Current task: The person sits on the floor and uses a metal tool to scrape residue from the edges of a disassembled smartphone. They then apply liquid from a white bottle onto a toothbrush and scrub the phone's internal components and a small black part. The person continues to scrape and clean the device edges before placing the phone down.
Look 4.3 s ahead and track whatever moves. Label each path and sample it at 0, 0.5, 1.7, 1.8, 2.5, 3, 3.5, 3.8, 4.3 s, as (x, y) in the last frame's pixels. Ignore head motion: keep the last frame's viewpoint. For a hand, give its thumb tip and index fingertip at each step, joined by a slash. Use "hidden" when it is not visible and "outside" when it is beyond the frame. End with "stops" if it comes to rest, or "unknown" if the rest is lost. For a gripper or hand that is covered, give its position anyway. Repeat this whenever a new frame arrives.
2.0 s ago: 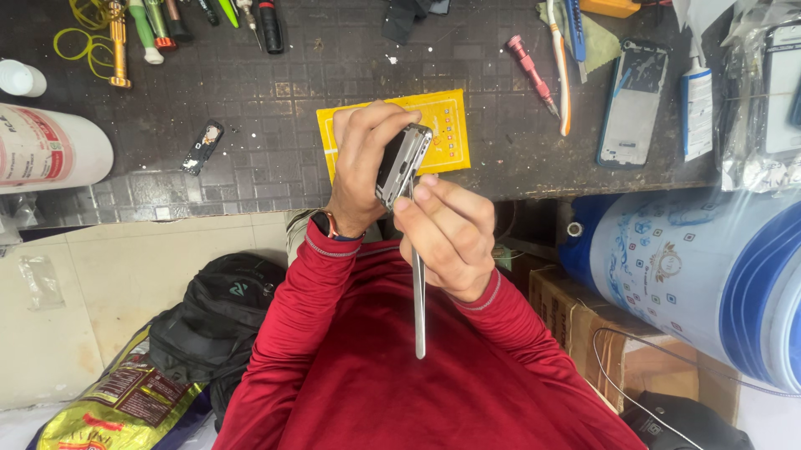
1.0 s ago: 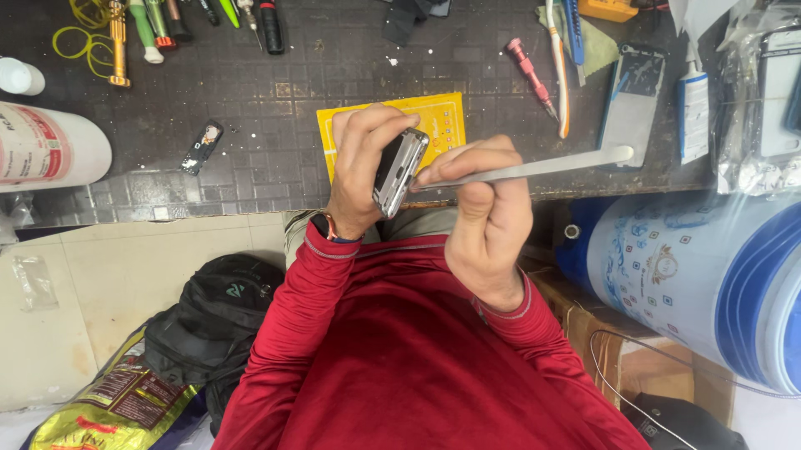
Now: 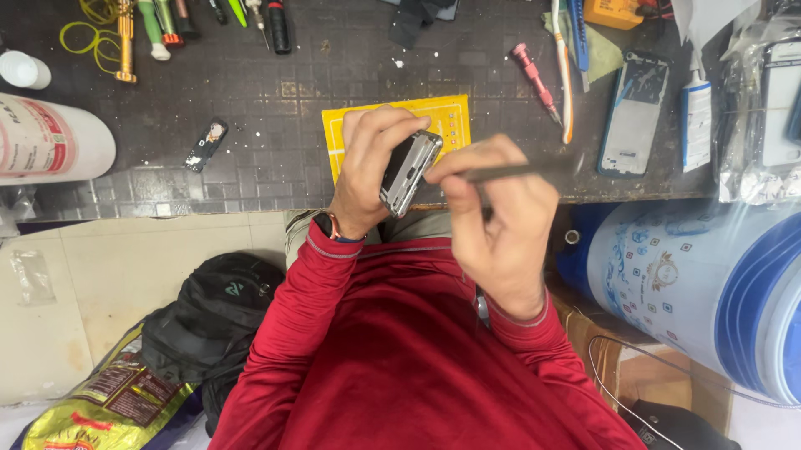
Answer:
metal tweezers: (508, 170) (506, 116) (532, 176) (531, 174) (508, 120) (498, 110) (520, 124) (527, 117) (533, 121)
left hand: (425, 159)/(419, 118) (428, 165)/(416, 120) (420, 155)/(416, 118) (420, 155)/(415, 118) (422, 159)/(418, 119) (430, 165)/(416, 119) (410, 156)/(412, 117) (434, 174)/(426, 117) (433, 175)/(430, 116)
right hand: (443, 169)/(440, 173) (463, 147)/(441, 157) (463, 181)/(455, 166) (464, 179)/(455, 165) (453, 151)/(440, 158) (470, 140)/(444, 148) (480, 127)/(477, 116) (477, 120)/(475, 102) (486, 118)/(485, 108)

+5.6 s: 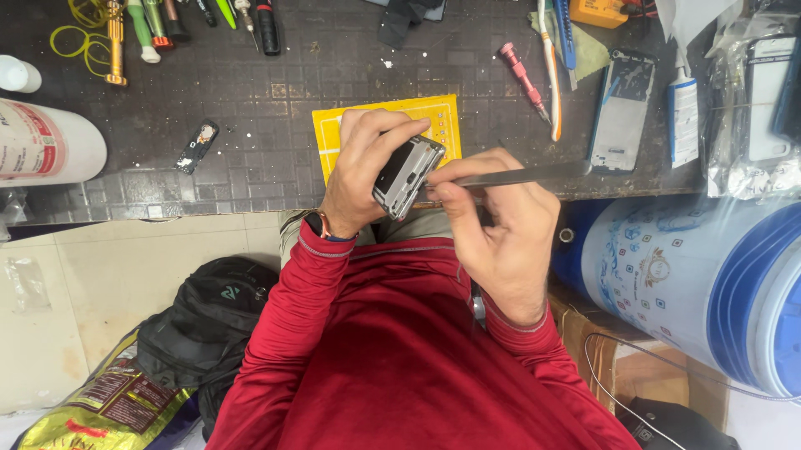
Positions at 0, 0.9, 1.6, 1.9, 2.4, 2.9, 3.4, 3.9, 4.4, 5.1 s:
disassembled smartphone: (405, 175) (397, 177) (403, 176) (402, 169) (397, 168) (395, 173) (379, 173) (406, 242) (501, 170) (456, 118)
metal tweezers: (507, 177) (509, 177) (495, 177) (458, 248) (401, 262) (470, 302) (497, 103) (490, 96) stops
left hand: (430, 177)/(422, 123) (430, 180)/(414, 127) (431, 178)/(419, 127) (428, 169)/(414, 121) (416, 158)/(410, 120) (414, 160)/(408, 123) (396, 154)/(395, 117) (400, 260)/(428, 209) (476, 259)/(487, 231) (444, 268)/(456, 252)
right hand: (439, 179)/(441, 174) (457, 188)/(447, 178) (429, 179)/(434, 174) (414, 186)/(419, 181) (391, 199)/(386, 204) (435, 216)/(437, 216) (496, 121)/(513, 96) (449, 247)/(427, 215) (516, 185)/(560, 160) (478, 139)/(501, 124)

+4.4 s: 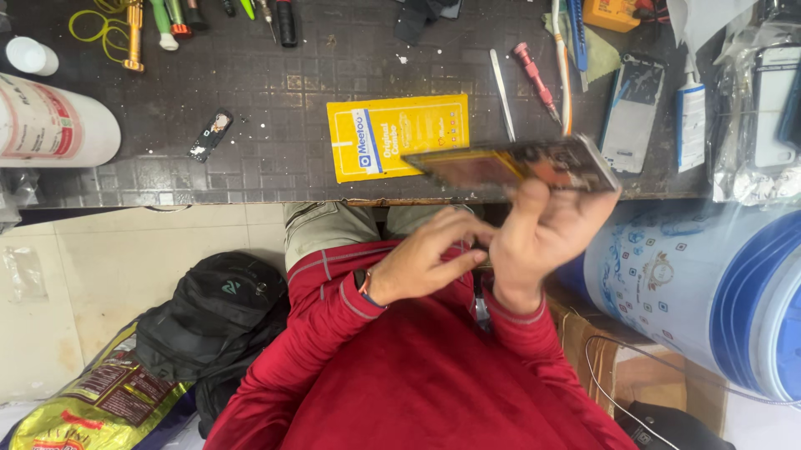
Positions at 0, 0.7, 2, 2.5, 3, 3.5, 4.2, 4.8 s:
disassembled smartphone: (511, 169) (465, 117) (566, 176) (538, 148) (465, 157) (466, 173) (386, 126) (397, 156)
yellow Meetoo packet: (398, 138) (398, 138) (31, 368) (369, 134) (396, 143) (396, 143) (396, 143) (400, 153)
left hand: (481, 258)/(492, 230) (448, 267)/(460, 251) (40, 325)/(38, 312) (327, 147)/(302, 113) (438, 201)/(432, 177) (445, 218)/(441, 191) (359, 144)/(384, 124) (389, 199)/(379, 121)
right hand: (526, 183)/(570, 160) (486, 139)/(509, 124) (578, 193)/(615, 171) (559, 167)/(585, 125) (499, 155)/(496, 140) (496, 158)/(497, 154) (478, 168)/(496, 145) (443, 182)/(462, 160)

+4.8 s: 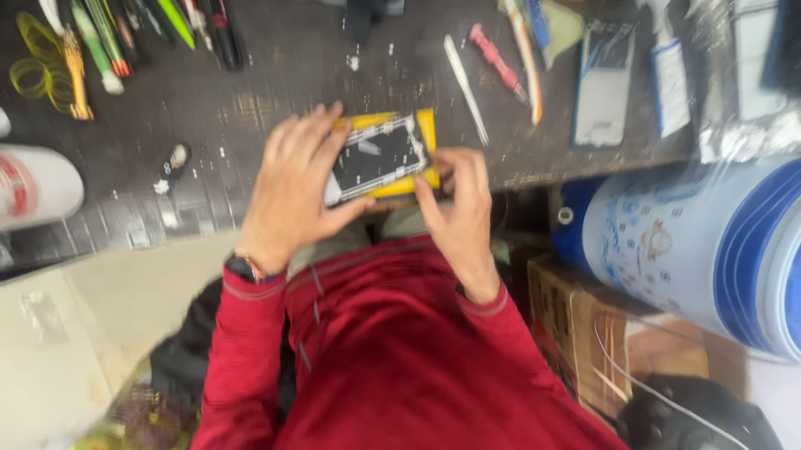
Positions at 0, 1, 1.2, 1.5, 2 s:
disassembled smartphone: (373, 159) (377, 130) stops
metal tweezers: (466, 87) (522, 116) (534, 110) (485, 129) (436, 106)
yellow Meetoo packet: (373, 156) (378, 135) (378, 135) (378, 135) (373, 128)
left hand: (371, 203)/(349, 126) (384, 179)/(347, 110) (386, 179)/(350, 106) (385, 176)/(348, 103) (382, 179)/(337, 90)
right hand: (425, 178)/(440, 153) (517, 121)/(517, 112) (510, 115)/(509, 107) (466, 124)/(470, 117) (416, 101)/(422, 93)

